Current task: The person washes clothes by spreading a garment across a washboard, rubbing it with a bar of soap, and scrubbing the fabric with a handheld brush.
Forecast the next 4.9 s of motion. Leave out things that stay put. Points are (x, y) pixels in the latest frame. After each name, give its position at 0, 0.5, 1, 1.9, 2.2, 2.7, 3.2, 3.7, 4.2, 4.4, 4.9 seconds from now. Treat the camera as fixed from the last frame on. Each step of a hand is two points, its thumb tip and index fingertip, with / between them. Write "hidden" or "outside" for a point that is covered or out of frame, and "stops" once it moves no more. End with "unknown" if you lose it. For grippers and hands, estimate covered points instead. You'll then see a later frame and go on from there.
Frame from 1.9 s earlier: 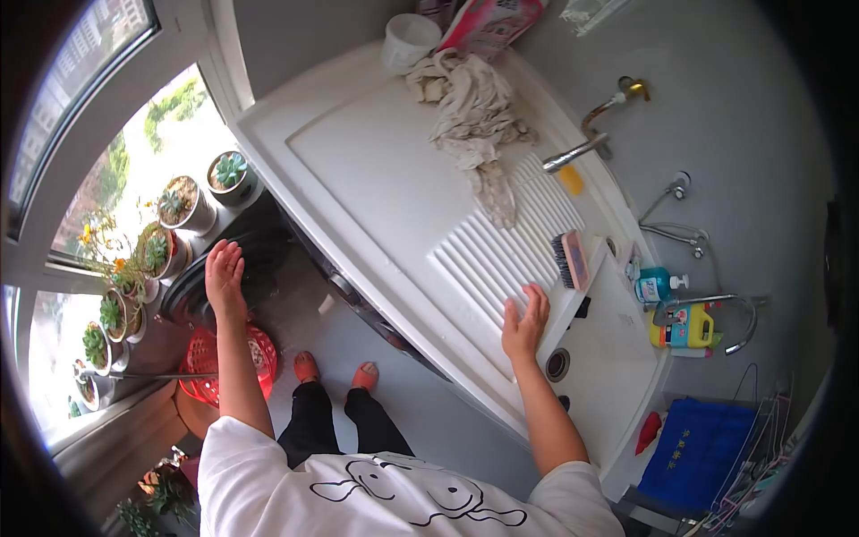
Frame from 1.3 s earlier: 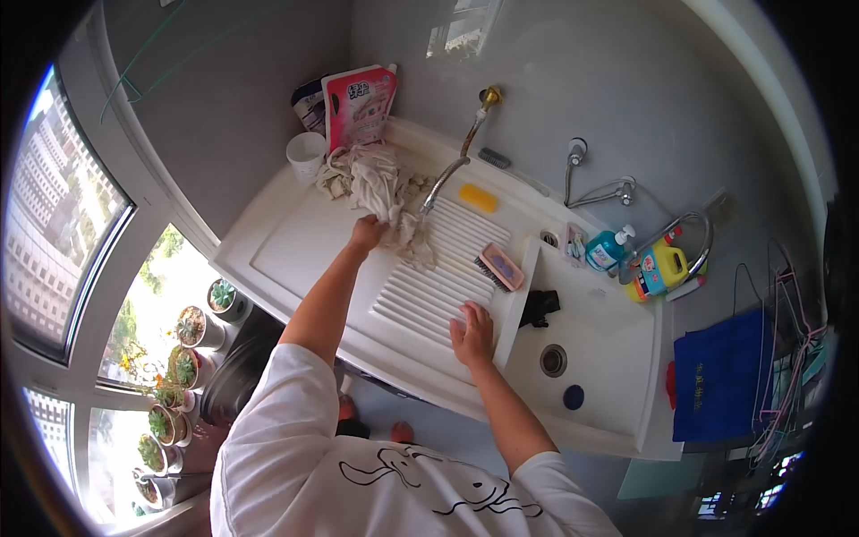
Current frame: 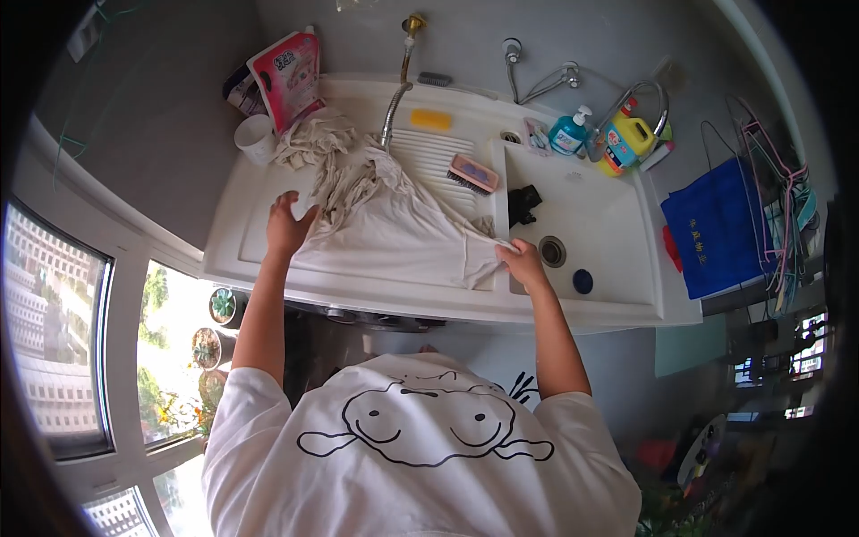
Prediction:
off-white garment: (396, 231) (423, 208) (395, 201) (477, 200) (510, 195) (454, 174) (433, 209) (406, 189) (393, 206) (385, 209) (387, 191)
crumpled off-white cloth: (314, 137) (314, 137) (314, 137) (321, 148) (302, 160) stops
left hand: (317, 208)/(297, 195) (333, 162)/(327, 157) (400, 181)/(400, 184) (344, 181)/(352, 158) (287, 192)/(281, 185) (402, 159)/(421, 155) (400, 174)/(418, 173) (308, 140)/(292, 133) (415, 260)/(410, 233) (444, 248)/(439, 226) (377, 152)/(396, 159)
right hand: (495, 245)/(505, 255) (523, 151)/(521, 158) (429, 229)/(436, 211) (550, 129)/(531, 129) (564, 120)/(549, 128) (504, 105)/(487, 107) (467, 191)/(448, 191) (473, 130)/(477, 146) (469, 222)/(488, 220) (456, 202)/(457, 209) (418, 188)/(416, 190)

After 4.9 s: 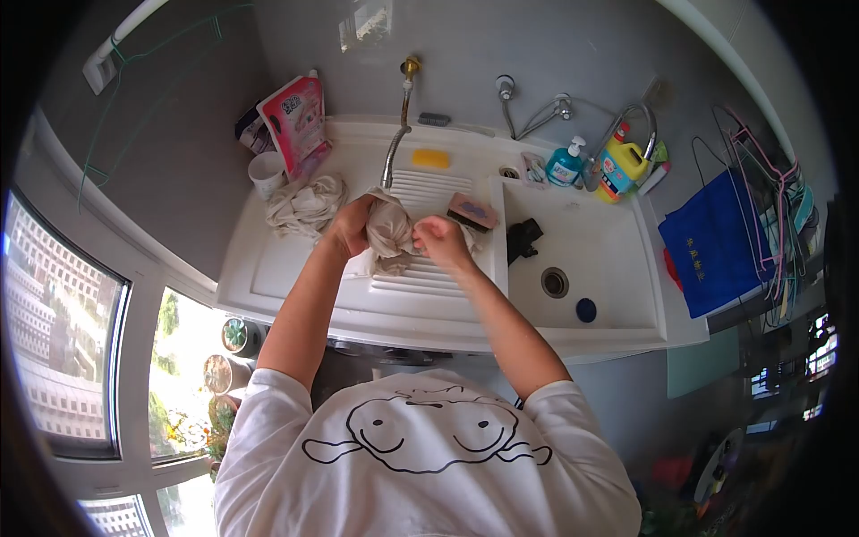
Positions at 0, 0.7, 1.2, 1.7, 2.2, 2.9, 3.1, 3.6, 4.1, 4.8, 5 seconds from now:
off-white garment: (387, 231) (365, 241) (378, 257) (388, 264) (357, 203) (374, 213) (396, 232) (362, 236) (370, 236) (368, 245) (372, 231)
left hand: (376, 194)/(395, 200) (274, 192)/(268, 187) (338, 236)/(335, 233) (318, 255)/(305, 241) (280, 123)/(285, 121) (309, 171)/(298, 134) (394, 209)/(386, 205) (311, 179)/(324, 184) (346, 177)/(349, 190) (341, 160)/(344, 166) (330, 165)/(333, 171)
right hand: (415, 227)/(415, 229) (424, 197)/(444, 195) (431, 236)/(431, 237) (465, 247)/(469, 238) (406, 111)/(413, 121) (420, 122)/(417, 131) (369, 135)/(370, 142) (389, 194)/(390, 192) (357, 160)/(361, 158) (382, 200)/(391, 193) (396, 137)/(404, 145)

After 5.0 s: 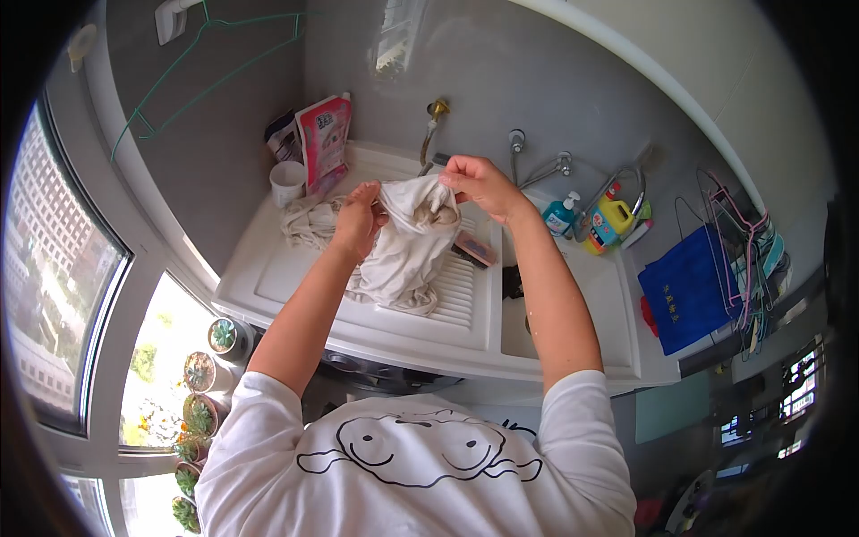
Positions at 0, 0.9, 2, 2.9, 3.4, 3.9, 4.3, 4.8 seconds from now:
off-white garment: (407, 248) (430, 233) (449, 270) (453, 278) (445, 277) (468, 279) (435, 255) (397, 301)
left hand: (374, 183)/(376, 189) (395, 212)/(388, 204) (398, 191)/(385, 199) (436, 247)/(439, 236) (402, 220)/(412, 222) (450, 262)/(444, 252) (417, 161)/(426, 174) (267, 268)/(268, 264)
right hand: (446, 170)/(450, 178) (516, 162)/(502, 151) (491, 232)/(494, 236) (475, 255)/(475, 248) (483, 252)/(478, 253) (506, 241)/(494, 239) (470, 251)/(463, 250) (476, 343)/(481, 319)

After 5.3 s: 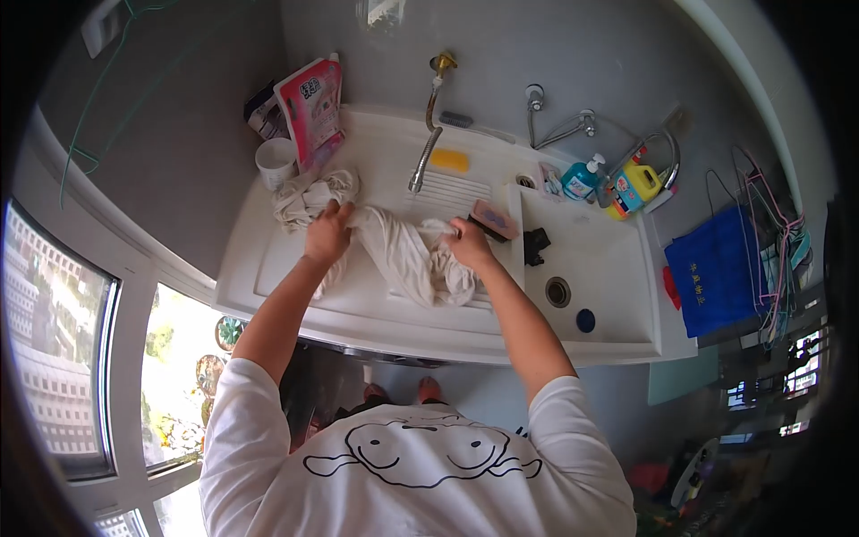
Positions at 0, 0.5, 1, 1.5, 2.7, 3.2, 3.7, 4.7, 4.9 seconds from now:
off-white garment: (403, 252) (362, 209) (380, 210) (383, 258) (392, 229) (387, 222) (371, 237) stops
yellow soap bar: (450, 160) (450, 160) (450, 160) (450, 160) (447, 158) (443, 157) (427, 208) (432, 204) (393, 259)
left hand: (346, 229)/(350, 210) (252, 248)/(254, 244) (348, 240)/(354, 229) (401, 240)/(413, 213) (414, 243)/(392, 207) (413, 259)/(407, 232) (406, 214)/(399, 187) (386, 272)/(390, 245) (374, 264)/(385, 243)
right hand: (442, 237)/(448, 224) (481, 248)/(485, 247) (466, 259)/(467, 257) (462, 286)/(466, 276) (449, 164)/(456, 152) (439, 163)/(451, 151) (419, 214)/(427, 190) (421, 213)/(423, 195) (405, 252)/(404, 232)

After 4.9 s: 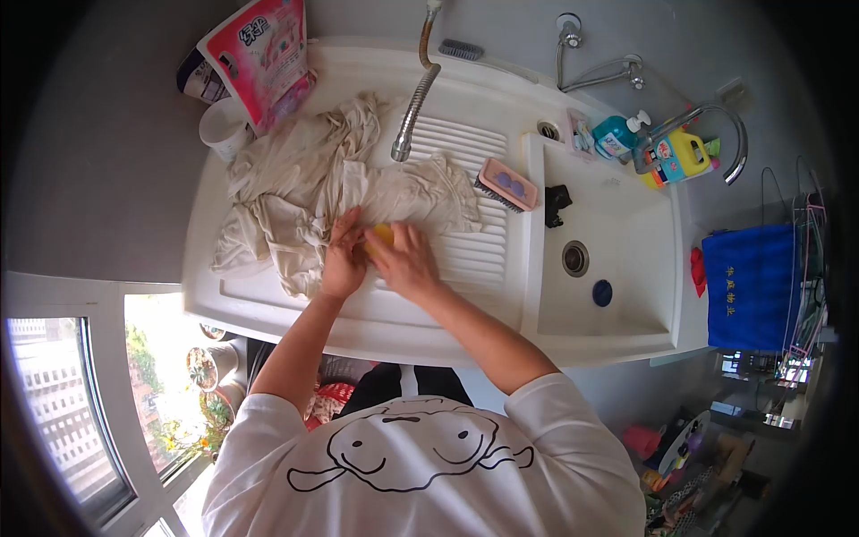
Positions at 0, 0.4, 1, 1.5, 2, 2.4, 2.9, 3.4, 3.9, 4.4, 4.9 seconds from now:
off-white garment: (342, 208) (347, 221) (336, 202) (332, 196) (336, 189) (336, 191) (339, 189) (363, 217) (351, 206) (354, 200) (349, 196)
yellow soap bar: (380, 236) (431, 195) (497, 176) (443, 148) (389, 182) (433, 147) (453, 154) (477, 147) (439, 206) (457, 214) (473, 221)
pink scrub brush: (506, 184) (506, 184) (528, 180) stops
left hand: (354, 248)/(367, 222) (374, 279)/(368, 259) (369, 238)/(364, 232) (360, 224)/(359, 223) (359, 221)/(357, 222) (359, 222)/(358, 221) (368, 233)/(367, 232) (371, 176)/(375, 168) (386, 253)/(400, 236) (379, 258)/(395, 238) (389, 210)/(386, 198)
right hand: (393, 231)/(391, 206) (420, 210)/(419, 189) (475, 162)/(491, 150) (416, 168)/(419, 150) (395, 184)/(392, 166) (414, 164)/(411, 146) (442, 161)/(457, 129) (463, 152)/(460, 136) (414, 208)/(437, 182) (443, 190)/(442, 168) (476, 237)/(477, 214)

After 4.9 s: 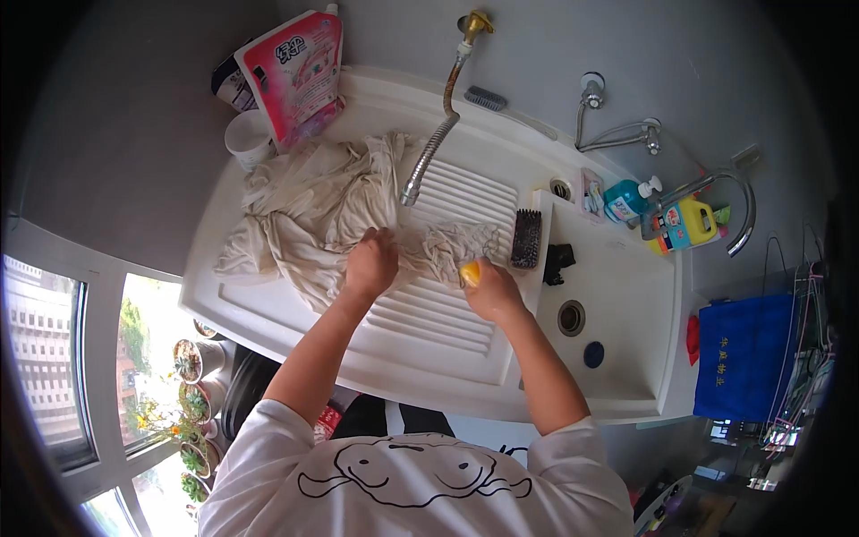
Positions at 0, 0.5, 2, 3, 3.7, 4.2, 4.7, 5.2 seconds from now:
off-white garment: (356, 228) (376, 256) (384, 242) (410, 245) (425, 251) (426, 252) (442, 269) (437, 278)
yellow soap bar: (470, 273) (438, 191) hidden (401, 245) (383, 250) (466, 226) (462, 180) (468, 179)
left hand: (392, 248)/(391, 236) (449, 291)/(448, 278) (367, 291)/(354, 258) (439, 349)/(428, 300) (473, 396)/(473, 342) (449, 375)/(457, 337) (462, 347)/(459, 324) (385, 223)/(384, 223)
right hand: (472, 287)/(477, 265) (428, 197)/(446, 187) (407, 260)/(402, 238) (406, 253)/(397, 229) (393, 245)/(381, 224) (457, 247)/(450, 225) (465, 194)/(468, 175) (458, 186)/(470, 165)

